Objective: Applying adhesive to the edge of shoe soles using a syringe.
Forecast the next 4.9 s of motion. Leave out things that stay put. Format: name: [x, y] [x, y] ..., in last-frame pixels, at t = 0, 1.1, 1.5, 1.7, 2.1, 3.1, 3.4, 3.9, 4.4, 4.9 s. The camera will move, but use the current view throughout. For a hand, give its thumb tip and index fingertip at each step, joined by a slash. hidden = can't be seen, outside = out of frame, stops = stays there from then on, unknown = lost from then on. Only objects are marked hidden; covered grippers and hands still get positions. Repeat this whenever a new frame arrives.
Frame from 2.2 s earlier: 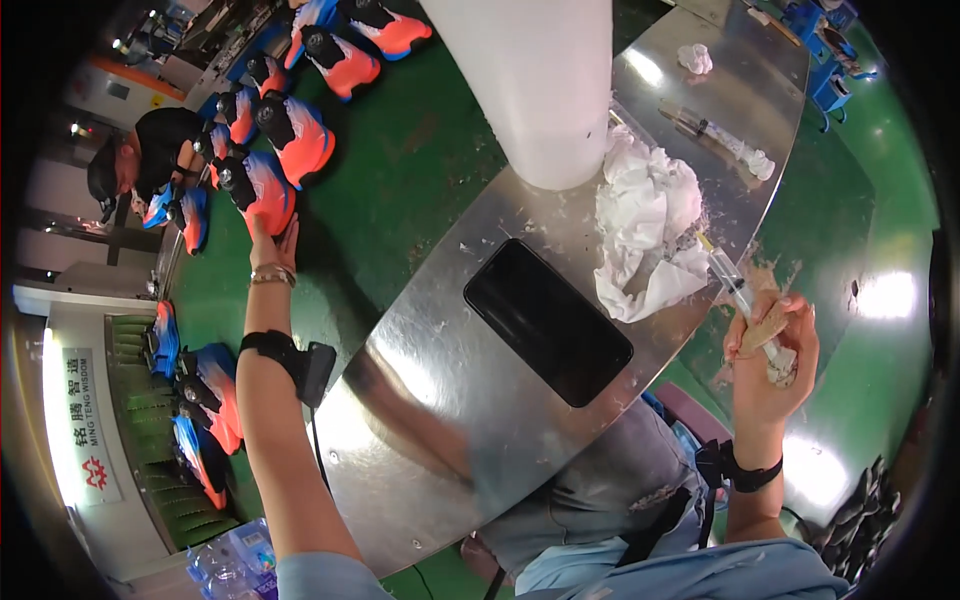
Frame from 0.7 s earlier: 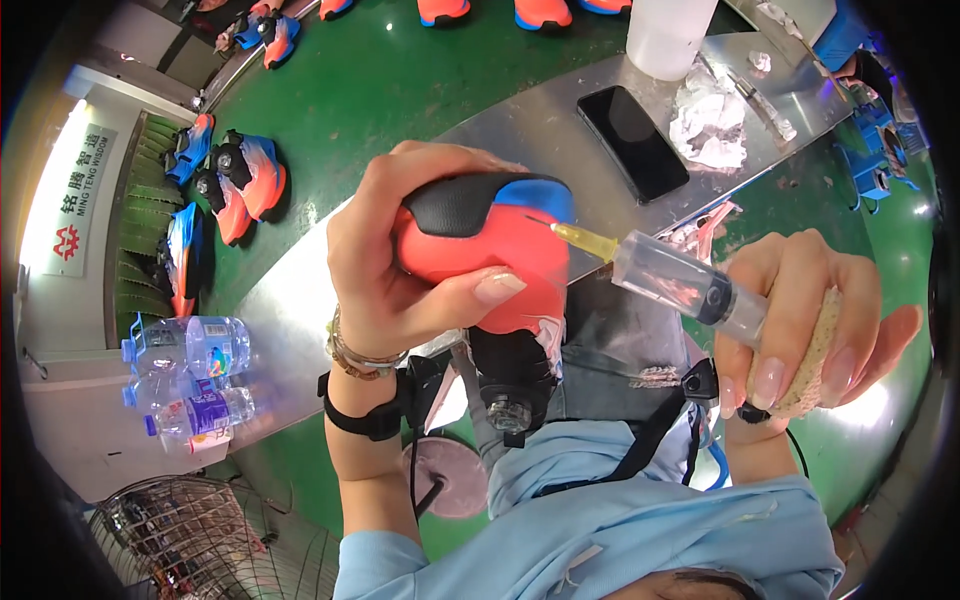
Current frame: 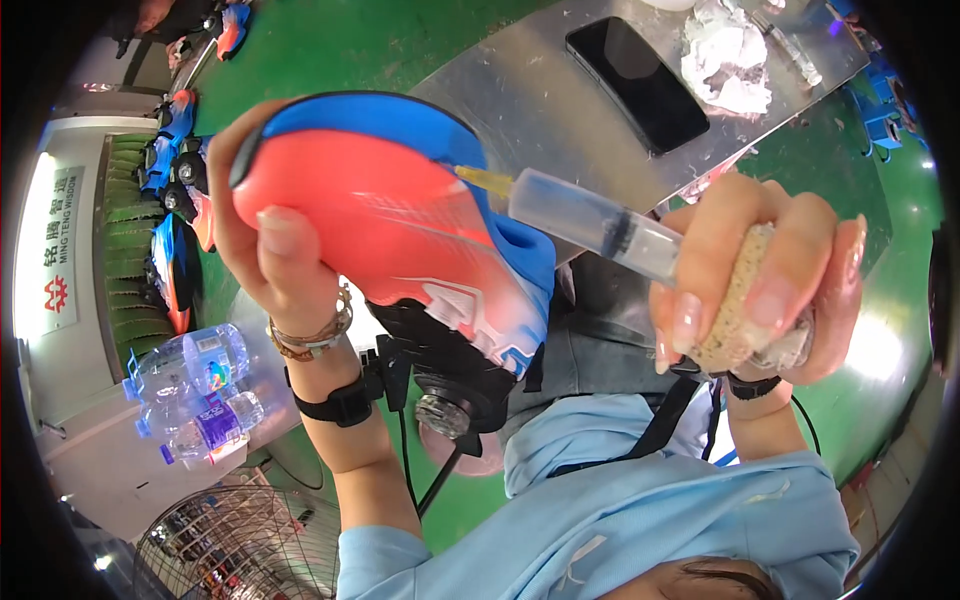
glue syringe with sponge pad: [622, 235] [594, 276] [571, 240] [561, 237] [546, 247] [673, 336] [710, 325] [708, 313] [687, 323] [687, 315]
coral and blue sneaker: [413, 240] [374, 242] [386, 222] [381, 257] [436, 293] [492, 279] [508, 259] [508, 236] [495, 190] [498, 174]
left hand: [259, 200]/[270, 110] [220, 160]/[260, 140] [261, 213]/[283, 198] [272, 309]/[286, 300] [398, 411]/[409, 387] [558, 361]/[577, 281] [599, 305]/[594, 206] [578, 244]/[591, 186] [560, 189]/[590, 176] [572, 174]/[591, 167]
right hand: [868, 219]/[756, 320] [714, 236]/[622, 303] [676, 211]/[574, 244] [653, 197]/[545, 228] [648, 196]/[553, 202] [809, 329]/[703, 302] [858, 359]/[766, 331] [854, 418]/[747, 385] [796, 473]/[694, 417] [775, 451]/[694, 398]

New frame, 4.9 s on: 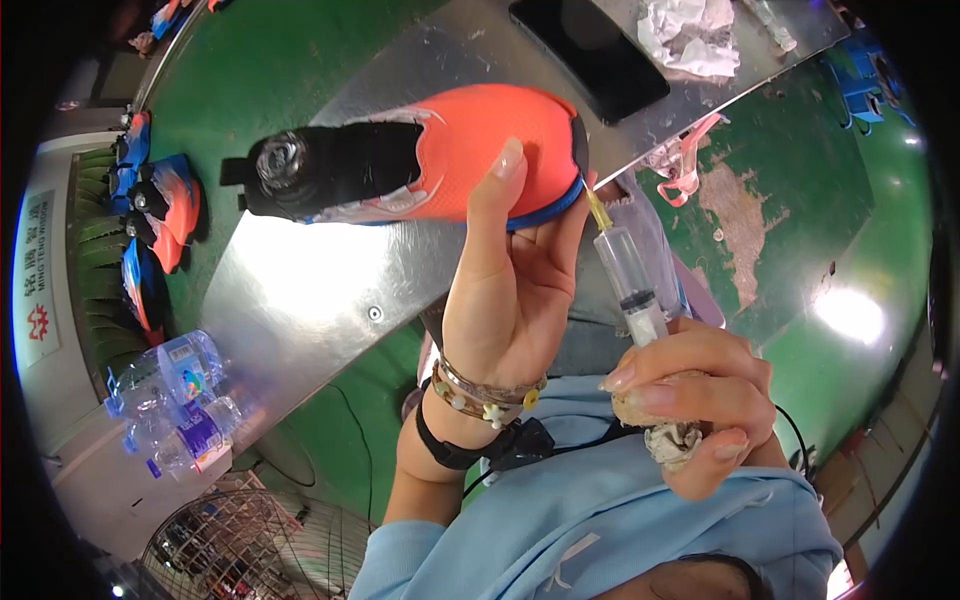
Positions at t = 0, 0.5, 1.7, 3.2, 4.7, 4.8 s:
glue syringe with sponge pad: [638, 300] [781, 131] [760, 117] [624, 394] [510, 255] [510, 251]
coral and blue sneaker: [420, 157] [190, 145] [181, 181] stops
coral and blue sneaker: hidden outside outside hidden [314, 240] [316, 241]
left hand: [502, 149]/[528, 141] [190, 165]/[209, 155] [282, 11]/[297, 26] [334, 344]/[196, 196] [150, 220]/[177, 184] [176, 212]/[206, 184]
right hand: [745, 456]/[649, 394] [844, 210]/[800, 163] [802, 129]/[769, 103] unknown

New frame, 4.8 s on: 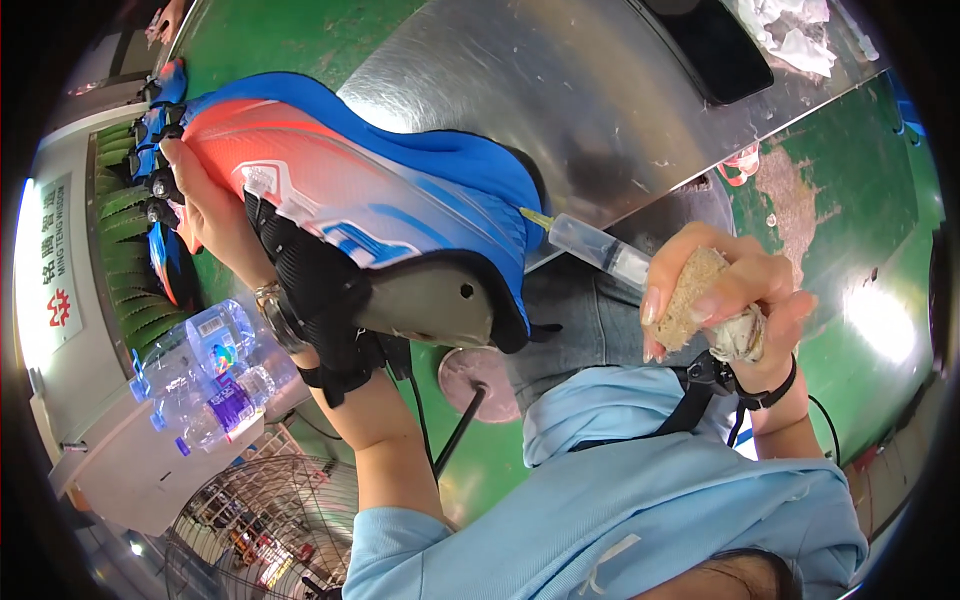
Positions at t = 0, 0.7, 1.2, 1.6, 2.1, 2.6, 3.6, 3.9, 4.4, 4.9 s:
glue syringe with sponge pad: [615, 256] [552, 208] [554, 278] [599, 343] [739, 362] [745, 360] [715, 350] [891, 242] [857, 69] [857, 82]
coral and blue sneaker: [360, 210] [380, 225] [448, 275] [462, 270] [491, 238] [497, 229] [464, 144] [300, 88] [219, 130] [219, 130]
left hand: [194, 185]/[229, 150] [278, 324]/[297, 310] [469, 406]/[465, 352] [513, 395]/[522, 323] [589, 302]/[609, 190] [591, 265]/[628, 166] [550, 118]/[601, 104] [293, 97]/[337, 75] [294, 34]/[331, 35] outside
right hand: [836, 296]/[663, 317] [732, 205]/[565, 218] [743, 263]/[594, 274] [833, 336]/[663, 362] unknown

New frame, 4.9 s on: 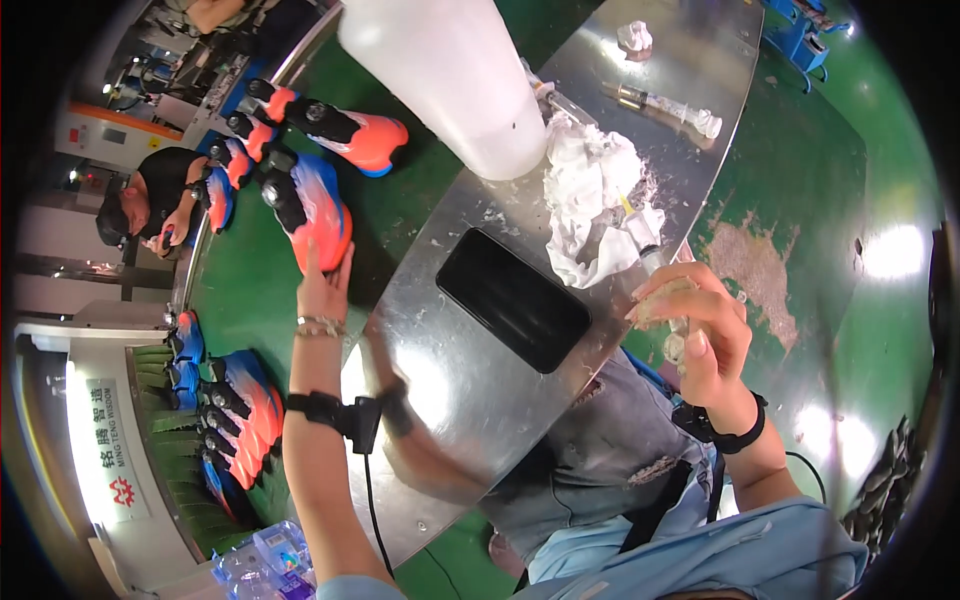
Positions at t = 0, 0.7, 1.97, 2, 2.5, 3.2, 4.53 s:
glue syringe with sponge pad: [657, 262] [648, 299] outside outside [444, 544] [469, 525] [456, 503]
coral and blue sneaker: [310, 210] [385, 539] outside outside [295, 580] [351, 503] [421, 502]
left hand: [308, 242]/[323, 239] [329, 518]/[319, 489] [379, 590]/[292, 549] [375, 588]/[288, 543] [295, 560]/[232, 492] [230, 475]/[204, 443] [443, 570]/[450, 547]
right hand: [686, 328]/[660, 304] [656, 288]/[636, 274] outside outside outside [564, 517]/[510, 543] [522, 492]/[464, 470]

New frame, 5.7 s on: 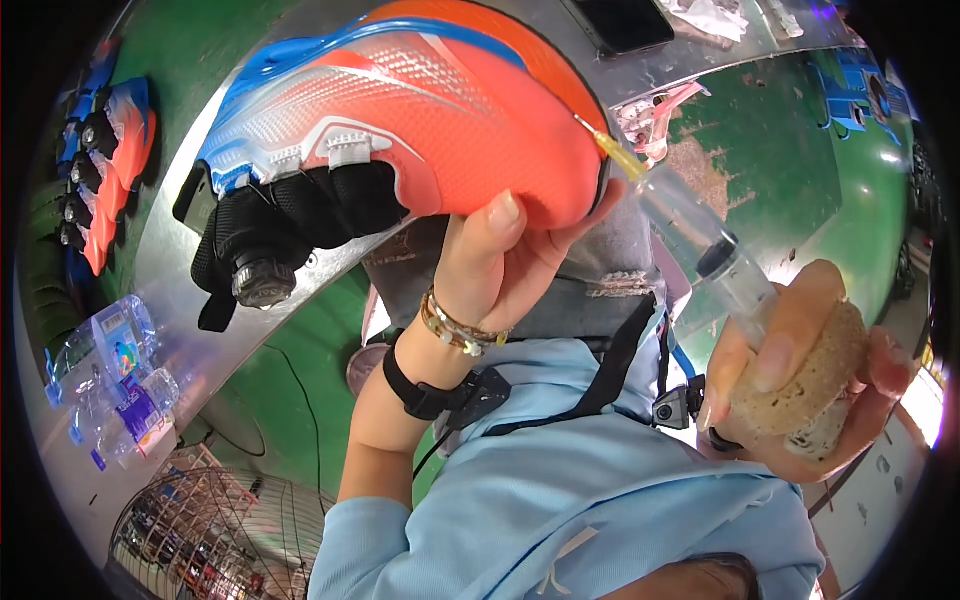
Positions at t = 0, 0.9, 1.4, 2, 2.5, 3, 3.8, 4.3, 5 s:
glue syringe with sponge pad: [717, 259] [676, 235] [649, 249] [827, 145] [764, 46] [792, 64] [764, 104] [817, 340] [716, 198]
coral and blue sneaker: [398, 142] [376, 50] [378, 44] [150, 49] [143, 62] stops
coral and blue sneaker: hidden hidden hidden hidden hidden outside [198, 344] hidden hidden
left hand: [504, 200]/[541, 96] [475, 24]/[536, 38] [495, 18]/[540, 42] [138, 99]/[165, 80] outside outside [149, 302]/[151, 258] unknown
right hand: [886, 372]/[888, 382] [758, 514]/[677, 476] [728, 474]/[642, 421] [864, 297]/[825, 210] [797, 91]/[754, 55] [826, 136]/[788, 92] [805, 120]/[756, 71] unknown

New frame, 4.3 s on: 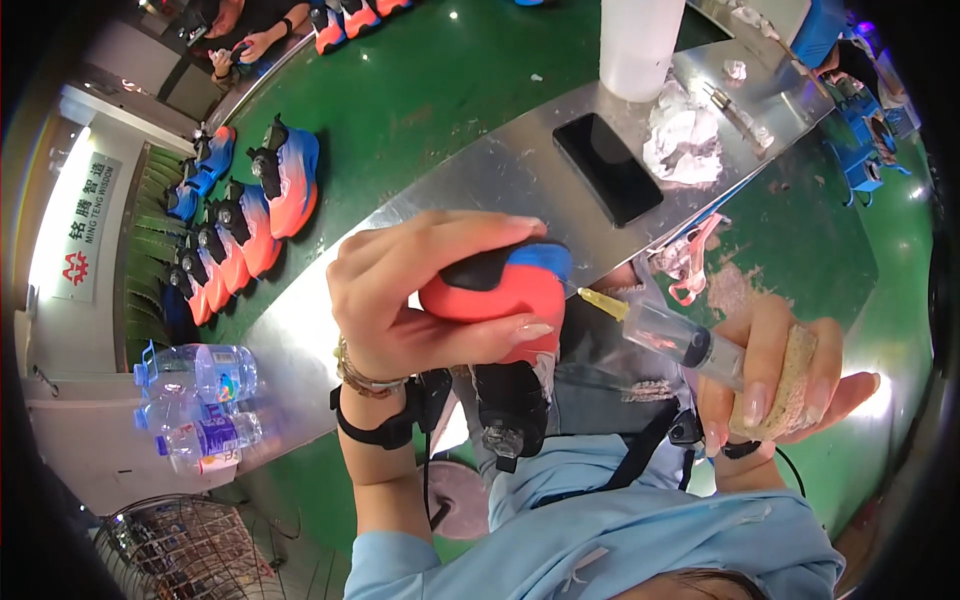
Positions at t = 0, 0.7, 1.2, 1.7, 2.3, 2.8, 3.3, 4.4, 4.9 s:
glue syringe with sponge pad: [694, 346] [630, 299] [557, 304] [570, 324] [553, 289] [532, 294] [546, 324] [655, 333] [626, 340]
coral and blue sneaker: [502, 315] [496, 219] [433, 266] [415, 290] [414, 286] [438, 329] [468, 331] [515, 289] [501, 248]
left hand: [550, 318]/[524, 223] [480, 270]/[417, 154] [322, 209]/[325, 149] [289, 193]/[296, 171] [305, 260]/[318, 255] [396, 425]/[404, 412] [478, 434]/[484, 394] [577, 307]/[579, 251] [538, 244]/[565, 236]
right hand: [878, 377]/[814, 407] [812, 313]/[750, 366] [732, 280]/[619, 339] [699, 302]/[611, 355] [619, 298]/[569, 314] [616, 291]/[548, 302] [644, 314]/[569, 339] [783, 419]/[710, 357] [679, 476]/[631, 434]

